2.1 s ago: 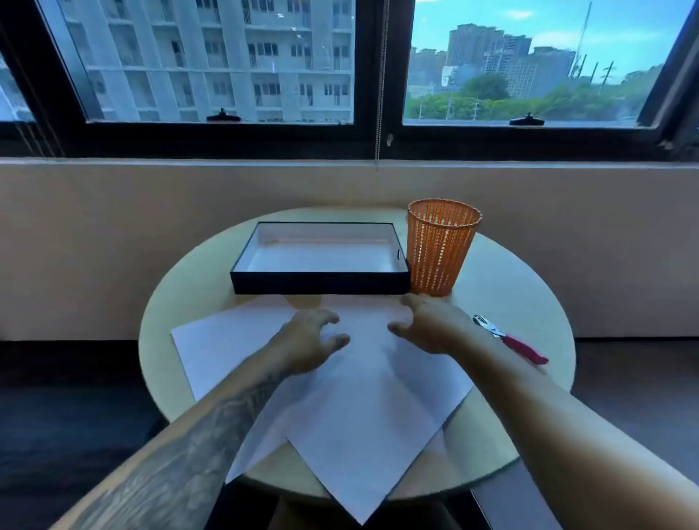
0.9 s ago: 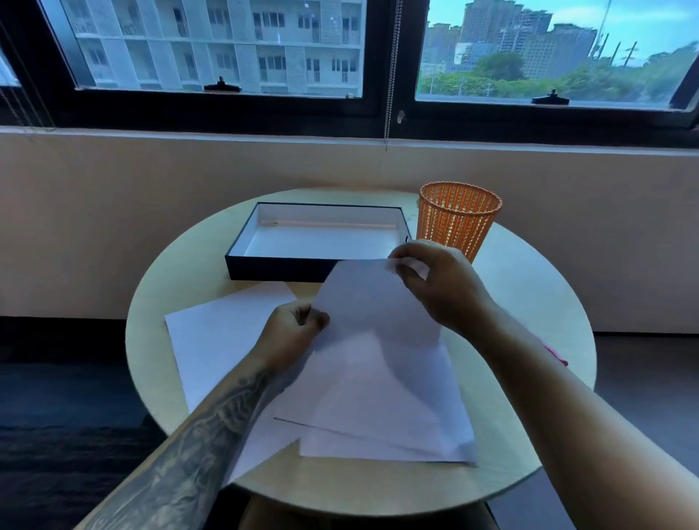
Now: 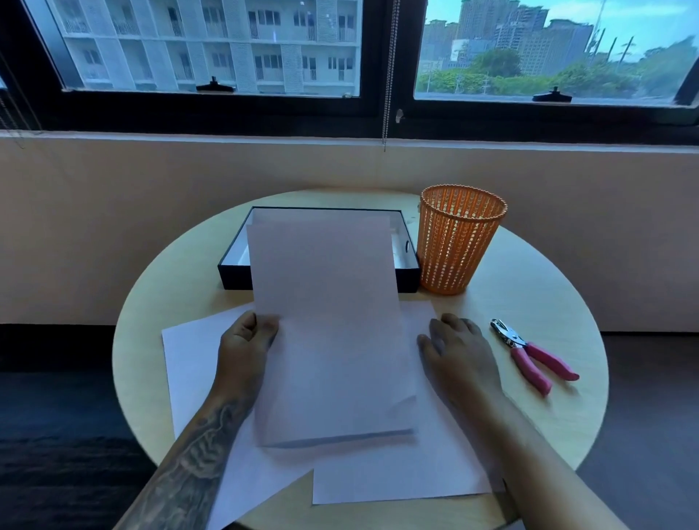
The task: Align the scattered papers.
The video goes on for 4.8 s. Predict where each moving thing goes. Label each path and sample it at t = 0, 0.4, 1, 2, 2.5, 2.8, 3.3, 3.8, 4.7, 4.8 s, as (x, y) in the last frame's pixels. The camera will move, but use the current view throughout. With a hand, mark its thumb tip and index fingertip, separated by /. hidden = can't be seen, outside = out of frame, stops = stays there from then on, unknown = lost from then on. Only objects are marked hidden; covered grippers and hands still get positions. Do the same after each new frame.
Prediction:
white paper sheets: (330, 328) (329, 325) (301, 302) (370, 313) (380, 229) (378, 263) (380, 249) (344, 242) (230, 259) (234, 265)
white paper sheet: (426, 437) (425, 414) (433, 366) (384, 323) hidden hidden hidden hidden hidden hidden
white paper sheet: (199, 377) (199, 377) (199, 377) (199, 377) (199, 377) (199, 377) (199, 377) (199, 377) (321, 401) (353, 403)
left hand: (274, 315)/(286, 314) (275, 317)/(286, 315) (249, 316)/(262, 309) (299, 287)/(323, 291) (303, 248)/(310, 236) (307, 264)/(315, 255) (311, 270)/(319, 256) (282, 273)/(293, 260) (184, 293)/(190, 279) (190, 299)/(197, 283)
right hand: (426, 337)/(436, 349) (436, 332)/(437, 326) (474, 295)/(455, 286) (439, 266)/(436, 261) (457, 213)/(457, 204) (434, 241)/(443, 220) (434, 252)/(439, 232) (400, 247)/(400, 229) (379, 339)/(373, 335) (401, 335)/(393, 334)

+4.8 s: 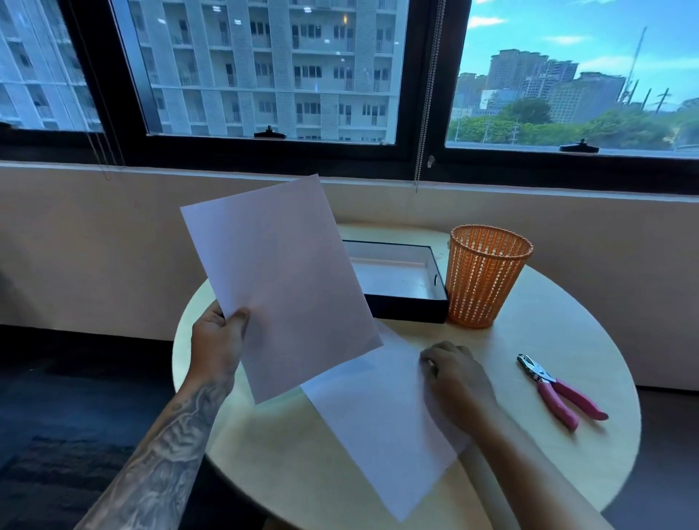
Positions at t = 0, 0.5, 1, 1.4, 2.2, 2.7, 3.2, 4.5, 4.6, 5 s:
white paper sheets: (286, 284) (300, 304) (256, 308) (236, 303) (389, 327) (400, 298) (358, 262) (377, 317) (379, 297) (384, 313)
white paper sheet: (384, 415) (416, 401) (430, 399) (428, 373) hidden hidden hidden hidden hidden hidden
left hand: (247, 311)/(255, 298) (262, 322)/(268, 310) (230, 340)/(230, 344) (222, 338)/(227, 335) (340, 322)/(347, 313) (342, 291)/(344, 287) (328, 288)/(325, 278) (303, 323)/(308, 314) (302, 306)/(308, 293) (305, 326)/(314, 319)
right hand: (429, 360)/(421, 360) (442, 369)/(452, 362) (456, 360)/(462, 376) (463, 334)/(457, 338) (448, 317)/(450, 305) (445, 299)/(442, 287) (444, 324)/(441, 317) (457, 332)/(454, 320) (458, 313)/(455, 302) (450, 338)/(446, 329)

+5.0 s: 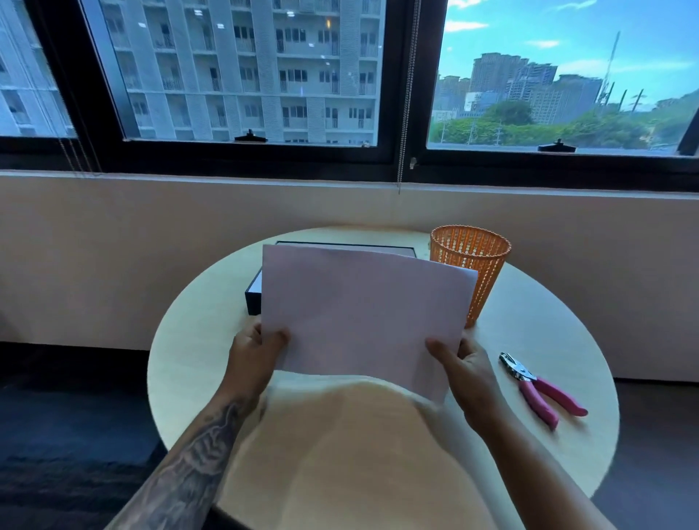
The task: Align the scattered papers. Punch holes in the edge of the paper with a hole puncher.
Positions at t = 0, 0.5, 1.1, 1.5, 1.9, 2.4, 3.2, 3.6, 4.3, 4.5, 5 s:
white paper sheets: (364, 317) (361, 285) (349, 298) (341, 305) (334, 302) (326, 298) (316, 302) (319, 301) (314, 299) stops
pink-handled hole punch: (536, 388) (536, 388) (536, 388) (536, 388) (519, 375) (449, 380) (405, 415) (396, 426) (390, 425) stops
left hand: (284, 333)/(292, 325) (263, 283)/(235, 280) (343, 335)/(344, 341) (337, 341)/(340, 350) (335, 341)/(338, 347) (329, 339)/(331, 341) (322, 336)/(323, 345) stops
right hand: (430, 340)/(426, 331) (414, 331)/(410, 327) (388, 346)/(385, 344) (414, 344)/(409, 350) (502, 378)/(526, 365) (454, 392)/(452, 391) (406, 394)/(391, 422) (391, 398)/(399, 441) (379, 398)/(391, 439) stops

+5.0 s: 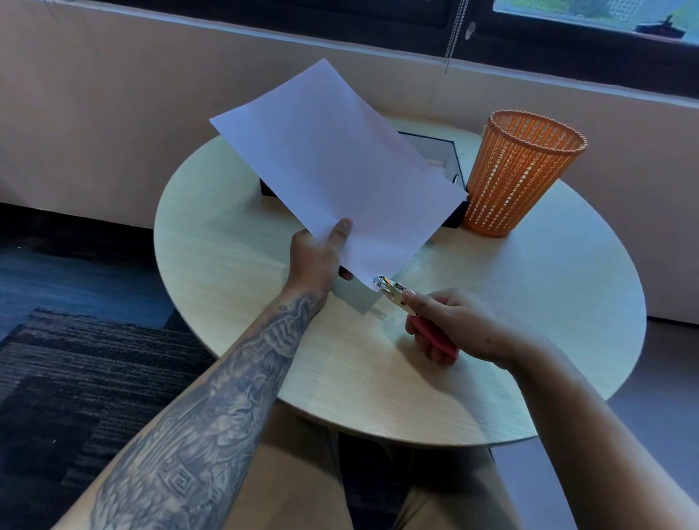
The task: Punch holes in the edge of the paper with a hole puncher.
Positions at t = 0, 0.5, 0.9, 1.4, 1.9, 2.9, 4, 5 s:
white paper sheets: (341, 173) (342, 167) (334, 166) (335, 164) (326, 157) (350, 150) (364, 110) (343, 206)
pink-handled hole punch: (417, 317) (414, 314) (411, 306) (411, 302) (457, 287) (449, 273) (449, 273) (466, 293)
left hand: (347, 220)/(346, 234) (350, 225)/(354, 236) (348, 224)/(349, 233) (348, 223)/(348, 229) (343, 218)/(345, 227) (348, 219)/(347, 239) (387, 245)/(387, 250) (370, 245)/(376, 265)
right hand: (403, 290)/(411, 332) (393, 291)/(418, 332) (388, 285)/(419, 324) (387, 285)/(420, 323) (448, 274)/(452, 296) (446, 235)/(434, 247) (397, 221)/(399, 221) (453, 304)/(468, 287)

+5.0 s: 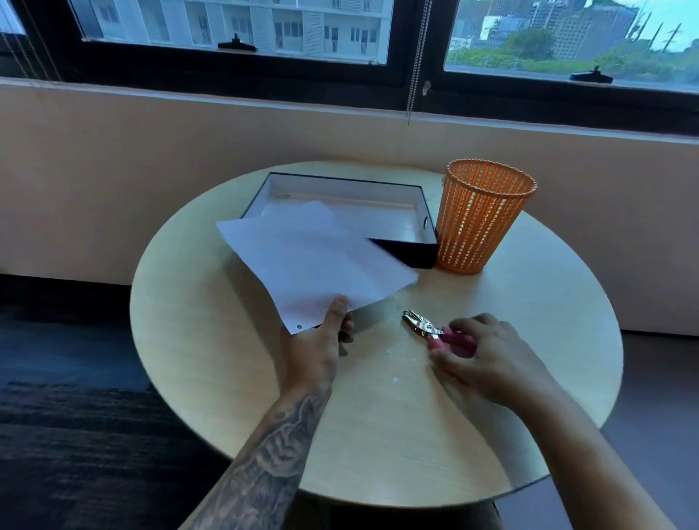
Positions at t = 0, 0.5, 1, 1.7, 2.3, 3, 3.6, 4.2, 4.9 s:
white paper sheets: (315, 262) (311, 265) (311, 266) (312, 266) (312, 266) (318, 260) (322, 250) (318, 255) (317, 270)
pink-handled hole punch: (442, 337) (429, 347) (400, 355) (391, 350) (391, 350) (393, 351) (409, 355) (428, 348) (450, 341)
left hand: (344, 297)/(350, 316) (342, 295)/(348, 317) (343, 296)/(350, 319) (344, 296)/(351, 321) (343, 297)/(350, 321) (347, 300)/(357, 326) (359, 304)/(358, 333) (352, 298)/(360, 330) (339, 311)/(342, 333)
right hand: (431, 348)/(446, 328) (438, 335)/(405, 353) (396, 328)/(381, 361) (386, 324)/(376, 357) (380, 316)/(373, 358) (385, 315)/(383, 363) (392, 320)/(397, 367) (416, 318)/(410, 358) (438, 316)/(460, 313)

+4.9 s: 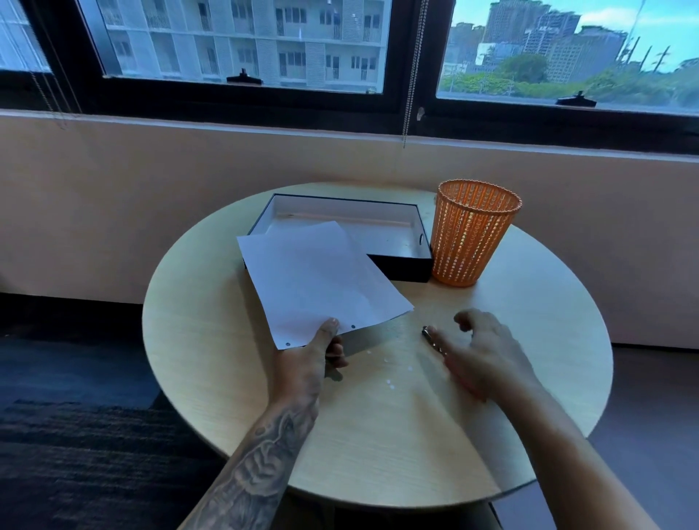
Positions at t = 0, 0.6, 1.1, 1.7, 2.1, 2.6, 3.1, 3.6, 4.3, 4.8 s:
pink-handled hole punch: (442, 350) (464, 379) (464, 379) (464, 379) (453, 348) (422, 360) (414, 356) stops
left hand: (338, 322)/(340, 343) (329, 328)/(330, 348) (368, 315)/(381, 329) (368, 319)/(374, 337) (364, 319)/(373, 337) (365, 315)/(374, 333) (366, 311)/(375, 329) (368, 313)/(378, 332) (370, 305)/(380, 324) (373, 309)/(382, 325)
right hand: (432, 327)/(454, 324) (399, 312)/(404, 321) (394, 306)/(399, 320) (417, 307)/(418, 324) (440, 358)/(455, 354) (419, 343)/(405, 370) (414, 339)/(404, 361) (408, 341)/(403, 361) (412, 336)/(403, 362) (402, 331)/(398, 361)

